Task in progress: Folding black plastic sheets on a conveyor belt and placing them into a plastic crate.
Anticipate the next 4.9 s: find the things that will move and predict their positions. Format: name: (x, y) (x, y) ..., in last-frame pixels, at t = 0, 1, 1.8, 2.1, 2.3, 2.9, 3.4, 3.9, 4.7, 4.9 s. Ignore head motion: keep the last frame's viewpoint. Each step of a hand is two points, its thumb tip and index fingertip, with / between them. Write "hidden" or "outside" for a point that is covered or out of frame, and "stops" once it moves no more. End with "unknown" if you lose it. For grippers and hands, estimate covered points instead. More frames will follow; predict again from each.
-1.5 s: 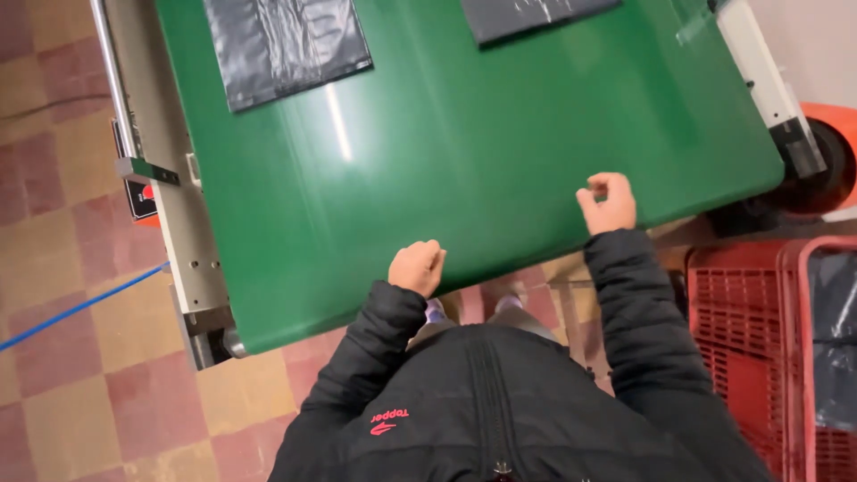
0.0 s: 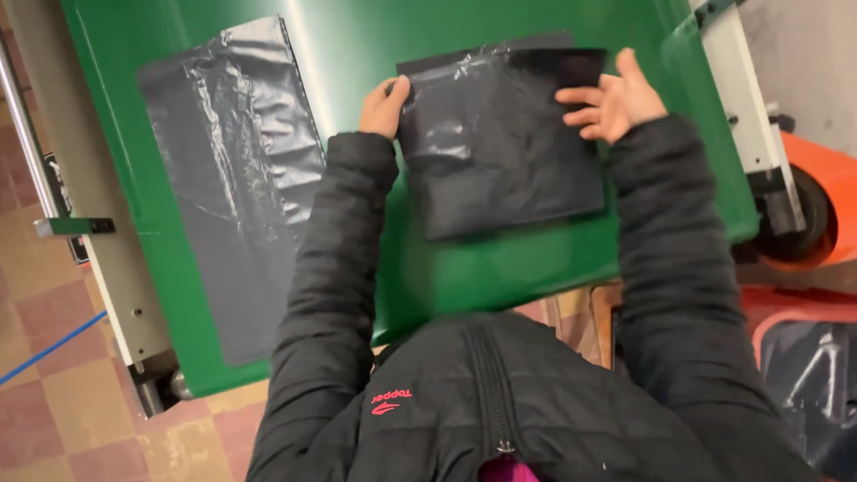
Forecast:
black plastic sheet: (506, 141) (484, 126) (511, 171) (534, 181) (539, 181) (535, 172) stops
black plastic sheet: (241, 187) (241, 187) (241, 187) (241, 187) (241, 187) (264, 190) (276, 187) (340, 179) (362, 150) (358, 155)
left hand: (408, 79)/(415, 85) (516, 156)/(515, 126) (459, 228)/(454, 226) (488, 159)/(491, 192) (505, 170)/(489, 172) (361, 332)/(324, 283) (325, 328)/(314, 312) (211, 226)/(209, 216) (86, 244)/(51, 239) (122, 231)/(88, 221)
right hand: (632, 48)/(574, 74) (526, 73)/(528, 59) (493, 236)/(481, 207) (538, 227)/(536, 223) (562, 198)/(551, 188) (387, 295)/(378, 259) (339, 308)/(326, 301) (372, 178)/(369, 165) (334, 89)/(342, 51) (331, 90)/(339, 57)

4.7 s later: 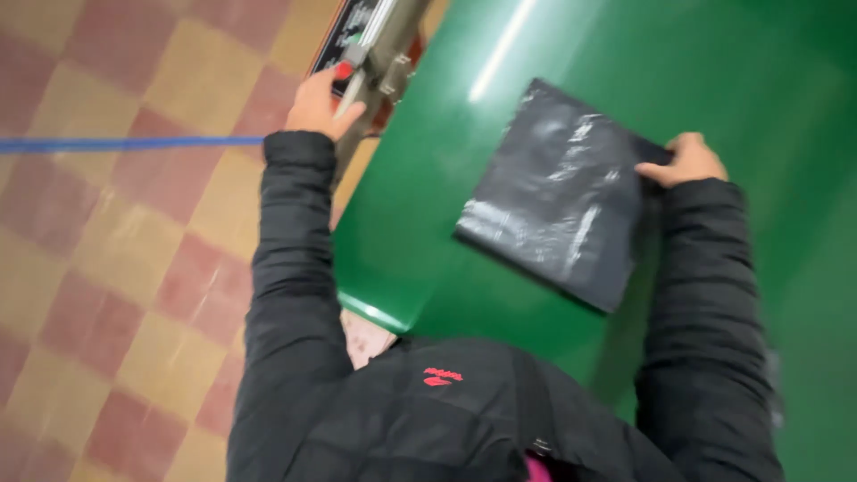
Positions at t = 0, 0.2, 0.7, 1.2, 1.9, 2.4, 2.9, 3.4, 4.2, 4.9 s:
black plastic sheet: (737, 389) (737, 389) (737, 389) (737, 389) (737, 389) (737, 389) (737, 389) (737, 389) (727, 392) outside
black plastic sheet: (560, 194) (552, 194) (548, 182) (546, 190) (528, 231) (552, 251) (573, 265) (612, 300) (676, 331) outside
left hand: (354, 100)/(330, 66) (375, 106)/(353, 69) (408, 90)/(393, 78) (594, 220)/(598, 204) (469, 178)/(471, 154) (490, 305)/(499, 294) (574, 255)/(558, 240) (646, 328)/(647, 316) (734, 362)/(734, 331) outside
right hand: (641, 166)/(675, 145) (636, 164)/(668, 147) (633, 148)/(656, 139) (641, 140)/(640, 144) (562, 284)/(566, 285) (508, 314)/(513, 286) (590, 307)/(584, 292) (646, 357)/(679, 357) (735, 397)/(796, 413) outside

